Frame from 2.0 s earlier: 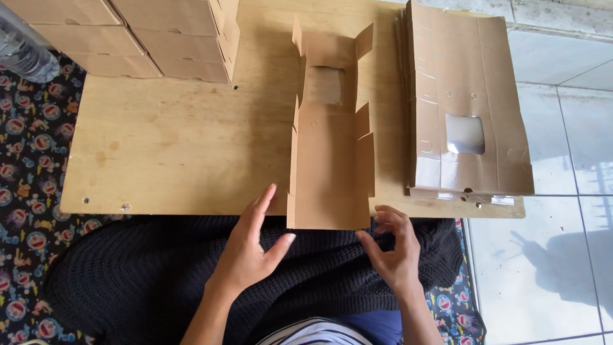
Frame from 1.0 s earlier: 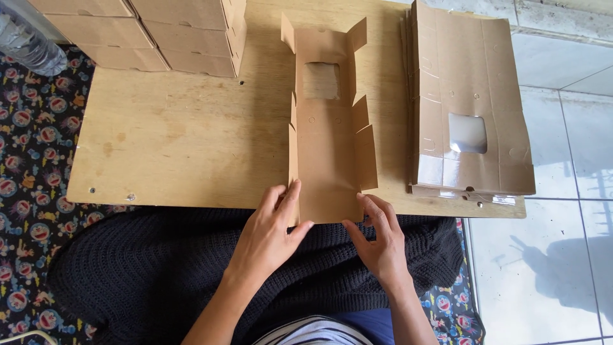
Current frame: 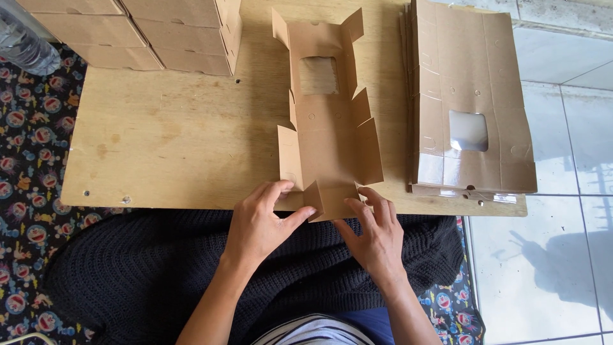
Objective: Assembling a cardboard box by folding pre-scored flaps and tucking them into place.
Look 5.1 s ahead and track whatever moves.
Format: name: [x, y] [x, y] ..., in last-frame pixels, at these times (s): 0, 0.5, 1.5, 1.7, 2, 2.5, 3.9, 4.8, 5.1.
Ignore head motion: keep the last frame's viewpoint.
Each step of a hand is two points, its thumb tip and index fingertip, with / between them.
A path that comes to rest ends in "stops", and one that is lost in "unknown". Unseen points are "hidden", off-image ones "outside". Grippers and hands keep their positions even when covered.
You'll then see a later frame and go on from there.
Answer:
partly folded brown cardboard box with window: [328, 119] [329, 114] [327, 100] [325, 104] [325, 106] [318, 107] [322, 101] [328, 93] [332, 93]
left hand: [312, 208]/[291, 185] [288, 191]/[274, 161] [297, 175]/[292, 167] [300, 174]/[290, 162] [303, 170]/[289, 160] [307, 171]/[292, 159] [317, 168]/[304, 160] [325, 159]/[311, 150] [328, 158]/[314, 145]
right hand: [334, 217]/[347, 199] [338, 197]/[342, 192] [311, 183]/[312, 169] [315, 179]/[318, 168] [317, 178]/[320, 166] [317, 176]/[319, 166] [323, 176]/[328, 168] [329, 174]/[334, 155] [333, 172]/[337, 156]

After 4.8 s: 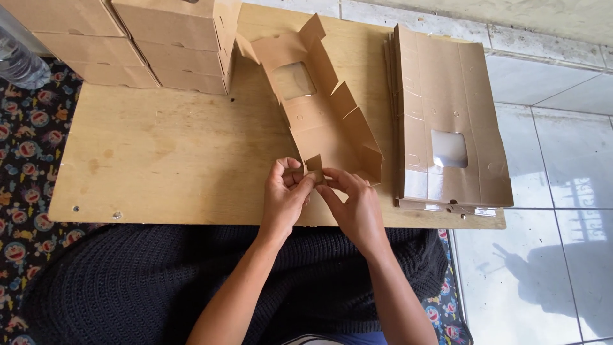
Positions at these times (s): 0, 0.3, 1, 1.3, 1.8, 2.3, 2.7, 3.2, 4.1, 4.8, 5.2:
partly folded brown cardboard box with window: [317, 114] [321, 115] [329, 117] [323, 114] [328, 116] [327, 115] [324, 116] [322, 117] [319, 115] [328, 114] [333, 114]
left hand: [315, 176]/[301, 167] [318, 175]/[304, 162] [312, 181]/[303, 162] [315, 180]/[306, 162] [315, 177]/[303, 160] [320, 178]/[308, 163] [317, 178]/[305, 162] [322, 180]/[309, 165] [326, 180]/[313, 169] [327, 177]/[314, 170] [320, 174]/[308, 164]
right hand: [319, 190]/[324, 172] [322, 188]/[326, 172] [319, 187]/[323, 167] [320, 180]/[322, 163] [321, 185]/[325, 180] [328, 176]/[327, 180] [324, 178]/[323, 179] [329, 174]/[325, 184] [328, 172]/[324, 187] [333, 169]/[326, 182] [328, 183]/[334, 194]

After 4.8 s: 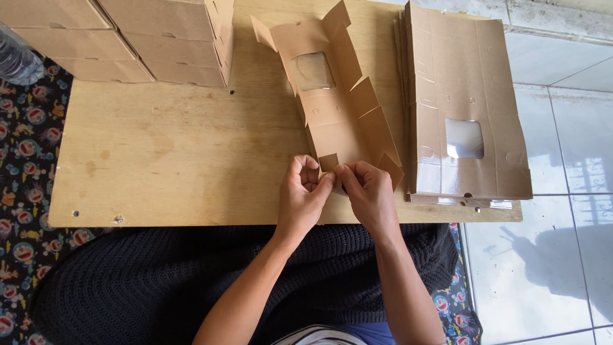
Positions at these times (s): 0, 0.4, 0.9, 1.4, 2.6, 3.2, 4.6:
partly folded brown cardboard box with window: [333, 107] [338, 107] [336, 102] [336, 104] [330, 100] [356, 108] [355, 107]
left hand: [333, 174]/[320, 167] [326, 171]/[313, 161] [327, 177]/[327, 155] [330, 174]/[332, 167] [330, 177]/[305, 152] [333, 177]/[325, 152] [337, 170]/[324, 143]
right hand: [339, 167]/[332, 180] [335, 181]/[342, 192] [339, 182]/[348, 194] [345, 184]/[348, 193] [341, 181]/[342, 183] [346, 174]/[338, 174] [341, 169]/[336, 175]

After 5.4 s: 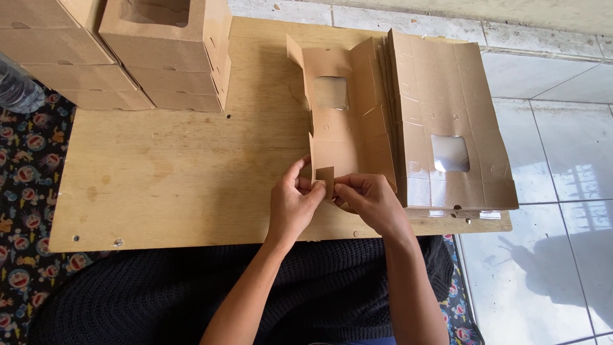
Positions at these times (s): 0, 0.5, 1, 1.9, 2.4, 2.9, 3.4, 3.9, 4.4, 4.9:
left hand: [324, 187]/[313, 160] [329, 187]/[316, 160] [331, 188]/[319, 158] [322, 182]/[315, 165] [321, 176]/[313, 185] [315, 175]/[309, 184] [315, 180]/[308, 186] [327, 202]/[310, 176] [326, 200]/[314, 166] [329, 200]/[315, 165]
right hand: [336, 190]/[327, 188] [337, 191]/[329, 185] [337, 191]/[330, 185] [331, 186]/[333, 189] [325, 185]/[327, 190] [325, 186]/[326, 190] [320, 192]/[324, 194] [321, 182]/[321, 178] [322, 186]/[319, 173] [329, 188]/[317, 176]

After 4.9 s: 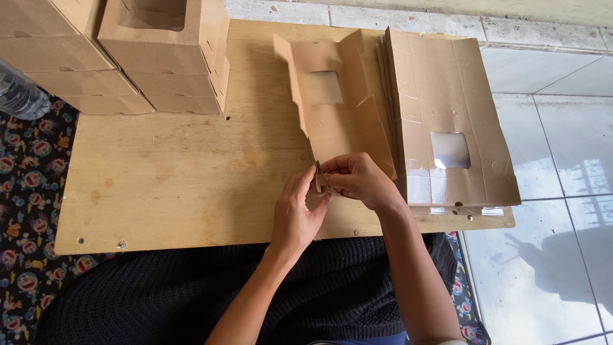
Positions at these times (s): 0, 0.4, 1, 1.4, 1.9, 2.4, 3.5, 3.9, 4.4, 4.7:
partly folded brown cardboard box with window: [337, 118] [343, 117] [351, 123] [348, 125] stops
left hand: [329, 198]/[315, 164] [324, 195]/[315, 160] [316, 183]/[311, 185] [317, 176]/[311, 174] [313, 176]/[315, 174] [320, 186]/[317, 170] [312, 186]/[314, 163] [313, 184]/[313, 163] [313, 179]/[325, 160] [313, 174]/[329, 168]
right hand: [329, 186]/[317, 175] [326, 183]/[320, 165] [327, 180]/[326, 167] [328, 182]/[323, 170] [320, 187]/[320, 181] [316, 190]/[320, 186] [318, 180]/[322, 170] [323, 181]/[319, 178] [320, 188]/[326, 181] [325, 186]/[332, 192]

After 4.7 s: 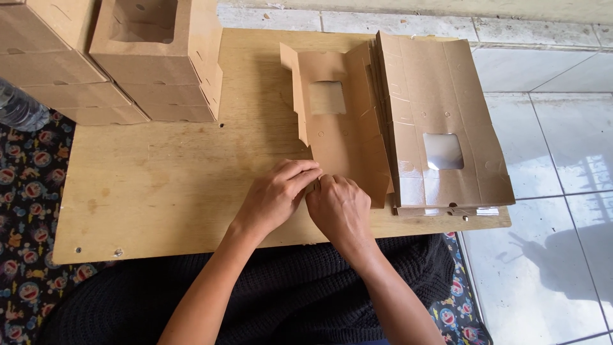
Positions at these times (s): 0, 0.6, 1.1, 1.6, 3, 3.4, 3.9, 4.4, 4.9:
partly folded brown cardboard box with window: [336, 127] [322, 127] [322, 128] [318, 119] [319, 114] [318, 114] [321, 116] [321, 115] [316, 114]
left hand: [306, 179]/[321, 173] [288, 188]/[304, 179] [368, 192]/[358, 191] [338, 178]/[335, 180] [329, 175]/[327, 181] [328, 172]/[328, 175] [333, 172]/[332, 166] [334, 172]/[334, 160] [329, 169]/[330, 160]
right hand: [318, 191]/[326, 196] [327, 189]/[327, 186] [372, 184]/[377, 176] [352, 180]/[343, 189] [342, 181]/[340, 193] [341, 180]/[340, 193] [340, 181]/[341, 192] [339, 179]/[340, 191] [344, 177]/[344, 184]

